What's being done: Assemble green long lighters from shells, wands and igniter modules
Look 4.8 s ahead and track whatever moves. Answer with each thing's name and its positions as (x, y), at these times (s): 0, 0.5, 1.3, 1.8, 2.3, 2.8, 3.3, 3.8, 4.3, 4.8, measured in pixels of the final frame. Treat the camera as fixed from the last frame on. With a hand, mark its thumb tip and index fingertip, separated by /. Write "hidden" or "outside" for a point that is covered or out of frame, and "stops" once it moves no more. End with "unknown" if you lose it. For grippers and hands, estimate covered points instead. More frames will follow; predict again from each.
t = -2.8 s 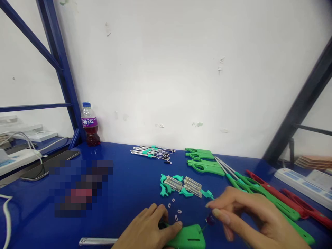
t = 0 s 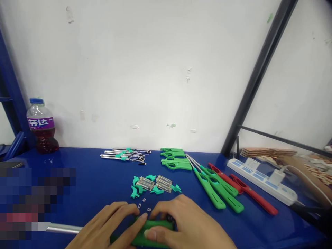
assembled green long lighter: (127, 232) (204, 172) (205, 180) (205, 179) (202, 180) stops
small screwdriver: hidden hidden (272, 230) (270, 229) (233, 185) (219, 192) (203, 200) (183, 211) (186, 211) (195, 208)
green lighter shell half with inner slots: (176, 165) (176, 165) (176, 165) (176, 165) (176, 165) (173, 166) (158, 184) (145, 222) (145, 220) (140, 216)
green lighter shell cover half: (176, 163) (176, 163) (176, 163) (176, 163) (176, 163) (173, 164) (156, 181) (144, 219) (140, 218) (167, 200)
right hand: (148, 232)/(150, 222) (210, 176)/(213, 189) (204, 188)/(212, 199) (201, 184)/(216, 200) (190, 172)/(191, 172) (181, 171)/(181, 166) (170, 188)/(172, 184) (166, 234)/(166, 217) (164, 227)/(168, 218) (166, 207)/(183, 212)

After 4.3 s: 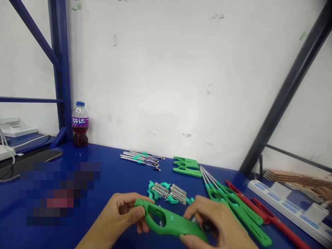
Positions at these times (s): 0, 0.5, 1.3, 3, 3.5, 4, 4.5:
small screwdriver: (206, 225) (218, 225) outside (220, 217) (185, 221) (186, 230) (173, 223)
green lighter shell half with inner slots: (170, 224) (166, 219) (165, 241) (168, 248) stops
green lighter shell cover half: (171, 220) (198, 208) (206, 203) (209, 205) stops
metal wand with teal collar and wires: hidden hidden hidden hidden (137, 165) (141, 163) (147, 159)
left hand: (148, 208)/(155, 208) (147, 201)/(150, 209) (154, 231)/(153, 228) unknown
right hand: (184, 237)/(188, 228) (186, 216)/(204, 226) (204, 199)/(211, 214) (223, 206)/(224, 202) (194, 228)/(190, 216) (200, 237)/(197, 228) (197, 196)/(197, 195)

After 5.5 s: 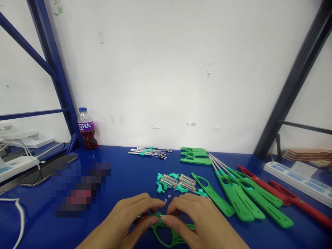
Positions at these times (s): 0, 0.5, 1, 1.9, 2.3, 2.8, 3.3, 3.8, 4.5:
green lighter shell half with inner slots: (175, 234) (175, 234) (175, 234) (175, 234) (177, 234) (177, 233) (176, 233) (173, 233) (167, 232)
metal wand with teal collar and wires: (157, 216) (157, 222) (156, 222) (145, 211) (142, 221) (143, 221) (143, 224) (140, 226) (133, 223)
left hand: (153, 224)/(161, 205) (159, 230)/(165, 222) (154, 232)/(164, 217) (142, 221)/(150, 206) (137, 222)/(146, 211) (140, 220)/(149, 221) (141, 218)/(138, 227) (135, 221)/(134, 240) (128, 222)/(136, 228)
right hand: (164, 216)/(166, 222) (167, 222)/(169, 223) (169, 229)/(164, 219) (192, 226)/(190, 231) (187, 238)/(184, 239) (188, 239)/(186, 240) (187, 237)/(187, 242) (184, 237)/(186, 242) (177, 238)/(180, 242)

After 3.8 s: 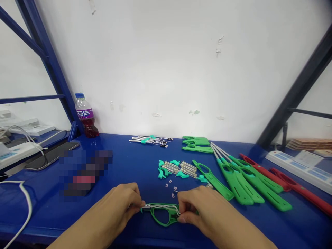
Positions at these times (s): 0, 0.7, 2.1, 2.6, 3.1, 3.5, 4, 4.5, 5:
metal wand with teal collar and wires: (142, 207) (136, 204) (139, 188) (139, 188) (139, 190) (138, 204) (136, 203) (140, 204) (144, 200)
left hand: (138, 203)/(137, 219) (130, 203)/(138, 208) (135, 186)/(145, 177) (136, 188)/(147, 180) (137, 189)/(147, 186) (133, 206)/(141, 205) (132, 203)/(140, 202) (137, 200)/(143, 205) (148, 199)/(158, 195)
right hand: (184, 217)/(187, 222) (178, 218)/(181, 221) (182, 191)/(177, 178) (180, 198)/(182, 195) (184, 198)/(175, 201) (182, 215)/(180, 212) (181, 220)/(175, 213) (184, 220)/(177, 216) (191, 216)/(185, 211)

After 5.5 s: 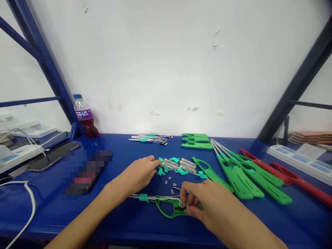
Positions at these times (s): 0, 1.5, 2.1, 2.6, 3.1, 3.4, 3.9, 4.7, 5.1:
teal plastic trigger: (161, 171) (173, 207) (174, 206) (176, 206) (176, 205) (176, 206) (175, 205) (174, 204) (173, 203)
left hand: (154, 169)/(161, 168) (163, 203)/(171, 205) (165, 203)/(171, 208) (166, 201)/(173, 206) (166, 199)/(174, 206) (163, 197)/(174, 203) (159, 196)/(173, 199) (158, 196)/(172, 200) (158, 193)/(171, 198)

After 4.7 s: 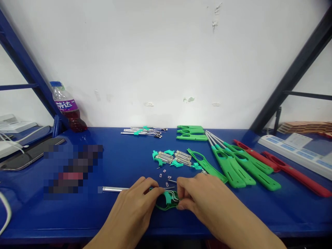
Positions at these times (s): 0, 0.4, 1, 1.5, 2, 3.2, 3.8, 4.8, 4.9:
teal plastic trigger: (168, 198) (167, 197) (167, 197) (167, 196) (165, 196) (164, 193) (163, 192) (166, 194) (167, 194)
left hand: (152, 190)/(166, 193) (152, 187)/(166, 191) (155, 191)/(164, 196) (159, 199)/(167, 195) (159, 199)/(165, 199) (159, 198)/(163, 198) (158, 196)/(165, 193) (161, 200)/(168, 195) (162, 200)/(169, 194)
right hand: (182, 203)/(183, 202) (179, 203)/(182, 201) (180, 200)/(181, 206) (178, 198)/(180, 204) (176, 198)/(173, 198) (173, 190)/(172, 197) (175, 187)/(172, 198) (177, 193)/(175, 195) (181, 195)/(175, 194)

